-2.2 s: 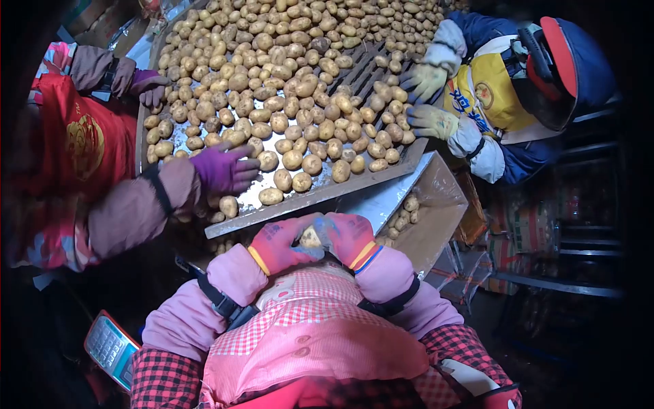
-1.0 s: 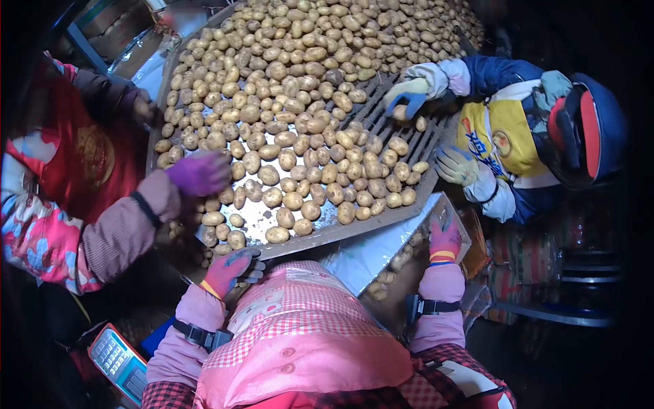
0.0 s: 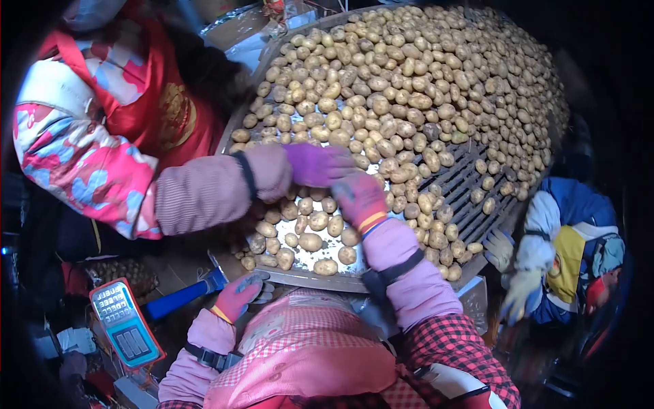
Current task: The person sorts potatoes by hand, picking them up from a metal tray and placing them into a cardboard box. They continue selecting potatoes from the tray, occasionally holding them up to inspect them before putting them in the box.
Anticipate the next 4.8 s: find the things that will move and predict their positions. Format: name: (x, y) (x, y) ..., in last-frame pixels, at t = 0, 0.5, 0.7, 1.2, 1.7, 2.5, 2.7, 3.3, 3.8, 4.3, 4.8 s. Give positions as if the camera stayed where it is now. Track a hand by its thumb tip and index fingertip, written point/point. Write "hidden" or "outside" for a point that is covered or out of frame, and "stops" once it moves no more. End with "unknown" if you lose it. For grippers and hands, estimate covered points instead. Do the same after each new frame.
round pale potato: hidden hidden hidden (386, 269) (421, 316) (372, 304) (369, 305) (378, 310) (416, 350) (397, 393) hidden
left hand: (256, 286)/(264, 276) (245, 304)/(252, 293) (245, 305)/(251, 294) (279, 288)/(288, 280) (326, 303)/(333, 294) (364, 322)/(376, 290) (359, 319)/(372, 291) (364, 321)/(379, 284) (355, 302)/(371, 283) (344, 292)/(363, 278) (329, 296)/(341, 284)
right hand: (337, 188)/(339, 187) (341, 150)/(337, 134) (339, 146)/(337, 136) (392, 266)/(389, 249) (417, 318)/(422, 302) (409, 305)/(378, 302) (415, 304)/(390, 288) (366, 327)/(392, 281) (436, 342)/(420, 333) (403, 390)/(402, 383) (431, 398)/(428, 402)

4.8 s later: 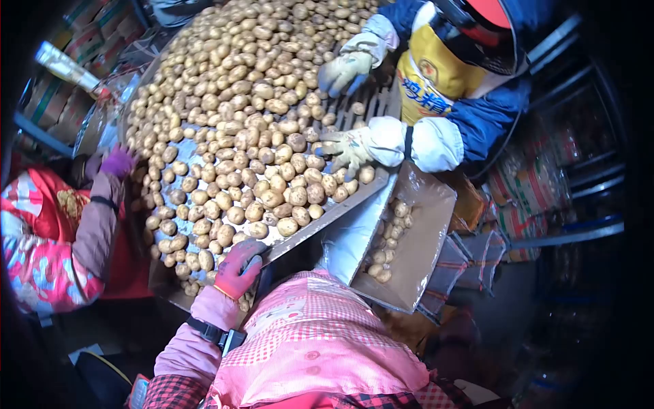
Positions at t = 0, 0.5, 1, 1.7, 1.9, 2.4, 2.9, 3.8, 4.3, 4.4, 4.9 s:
dirt-patched potato: hidden hidden hidden hidden hidden hidden hidden (316, 193) (388, 217) (390, 212) (395, 238)
left hand: (259, 265)/(261, 248) (228, 287)/(225, 271) (218, 289)/(213, 275) (214, 288)/(209, 274) (213, 291)/(208, 276) (222, 288)/(219, 273) (217, 294)/(213, 279) (263, 276)/(265, 255) (244, 193)/(235, 173) (266, 220)/(262, 194) (309, 236)/(314, 206)
right hand: (468, 286)/(471, 292) (308, 222)/(304, 193) (326, 134)/(319, 130) (331, 129)/(328, 124) (305, 137)/(299, 128) (264, 216)/(260, 185) (308, 145)/(314, 123) (312, 209)/(314, 181) (379, 232)/(387, 202) (382, 225)/(388, 197) (388, 244)/(394, 223)

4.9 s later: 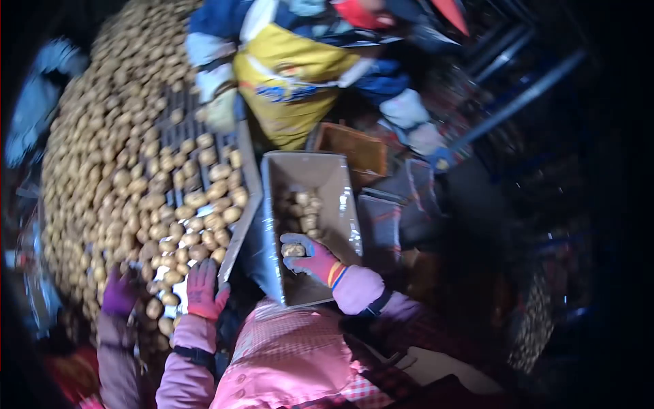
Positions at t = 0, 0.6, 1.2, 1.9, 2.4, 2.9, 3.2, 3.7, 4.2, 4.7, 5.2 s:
oval yellow potato: hidden hidden hidden hidden hidden hidden hidden (213, 251) (256, 307) (265, 305) (261, 300)
left hand: (224, 289)/(211, 263) (200, 328)/(188, 310) (193, 372)/(180, 359) (195, 371)/(182, 360) (188, 373)/(175, 362) (199, 385)/(186, 376) (204, 359)/(185, 346) (172, 333)/(152, 323) (165, 309)/(146, 295) (183, 324)/(155, 311) (218, 295)/(195, 269)
right hand: (289, 261)/(286, 236) (385, 188)/(398, 175) (189, 190)/(177, 175) (167, 215)/(157, 194) (176, 266)/(167, 256) (159, 242)/(151, 239) (160, 269)/(143, 261) (208, 244)/(205, 240) (241, 297)/(228, 284) (249, 290)/(239, 287) (247, 280)/(233, 283)

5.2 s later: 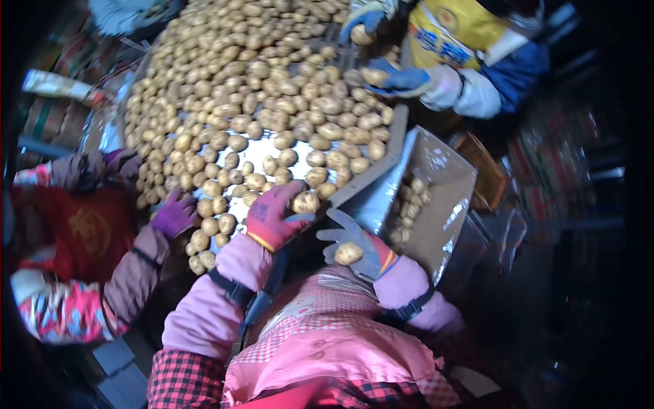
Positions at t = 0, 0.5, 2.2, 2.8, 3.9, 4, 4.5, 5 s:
oval yellow potato: (348, 254) (419, 285) hidden hidden hidden hidden hidden hidden
yellow-brown potato: (305, 202) (418, 259) hidden hidden hidden hidden hidden hidden
long yellow potato: hidden hidden hidden (323, 131) (320, 125) (356, 129) hidden hidden
left hand: (310, 223)/(302, 184) (312, 240)/(307, 204) (279, 256)/(274, 228) (241, 253)/(228, 230) (235, 258)/(229, 238) (238, 260)/(233, 240) (249, 256)/(246, 238) (227, 270)/(221, 252)
right hand: (350, 225)/(328, 221) (439, 254)/(417, 253) (503, 275)/(502, 273) (328, 188)/(338, 153) (326, 131)/(318, 115) (351, 140)/(346, 127) (371, 161)/(381, 131) (308, 143)/(314, 111)

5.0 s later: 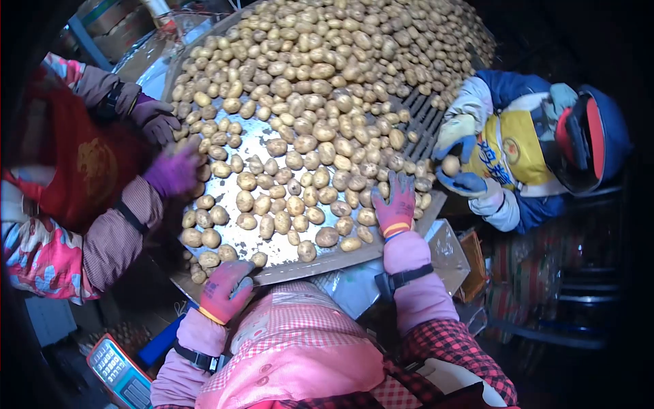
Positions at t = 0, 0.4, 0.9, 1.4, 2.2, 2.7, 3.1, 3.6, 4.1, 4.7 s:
large mottled potato: hidden hidden hidden hidden hidden (285, 162) (262, 148) (331, 210) (440, 294) hidden
left hand: (249, 286)/(250, 268) (240, 291)/(236, 271) (243, 290)/(240, 267) (244, 289)/(241, 268) (291, 261)/(293, 231) (248, 293)/(245, 271) (226, 312)/(219, 291) (260, 300)/(264, 280) (304, 298)/(319, 284) (274, 281)/(277, 257)
right hand: (362, 199)/(379, 173) (381, 156)/(383, 142) (292, 184)/(289, 164) (331, 152)/(339, 135) (425, 270)/(426, 265) (299, 184)/(303, 158) (262, 164)/(263, 137) (320, 232)/(341, 188) (430, 297)/(450, 276) (410, 283)/(435, 264)

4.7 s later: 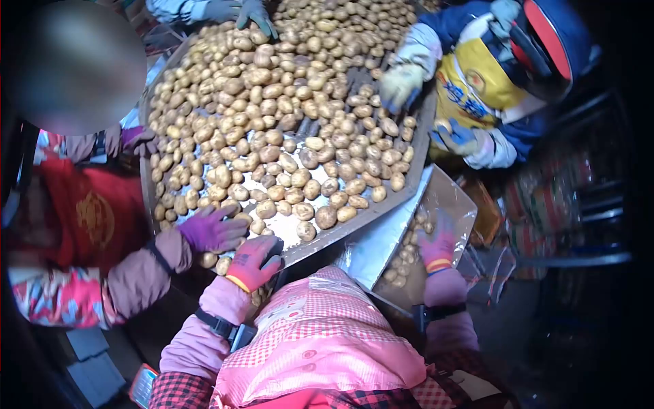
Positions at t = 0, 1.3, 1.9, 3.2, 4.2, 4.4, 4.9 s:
round dirt-patched potato: hidden hidden hidden hidden (333, 255) (294, 192) hidden
round speckled potato: hidden hidden hidden hidden (386, 159) (386, 159) (371, 156)
left hand: (278, 264)/(276, 242) (232, 310)/(223, 293) (268, 286)/(268, 266) (254, 261)/(260, 252) (315, 247)/(334, 244) (275, 214)/(282, 196) (260, 246)/(265, 229)
right hand: (416, 235)/(436, 210) (258, 148)/(261, 141) (363, 186)/(346, 189) (279, 218)/(264, 192) (341, 234)/(335, 226) (365, 253)/(366, 232) (374, 153)/(371, 146)

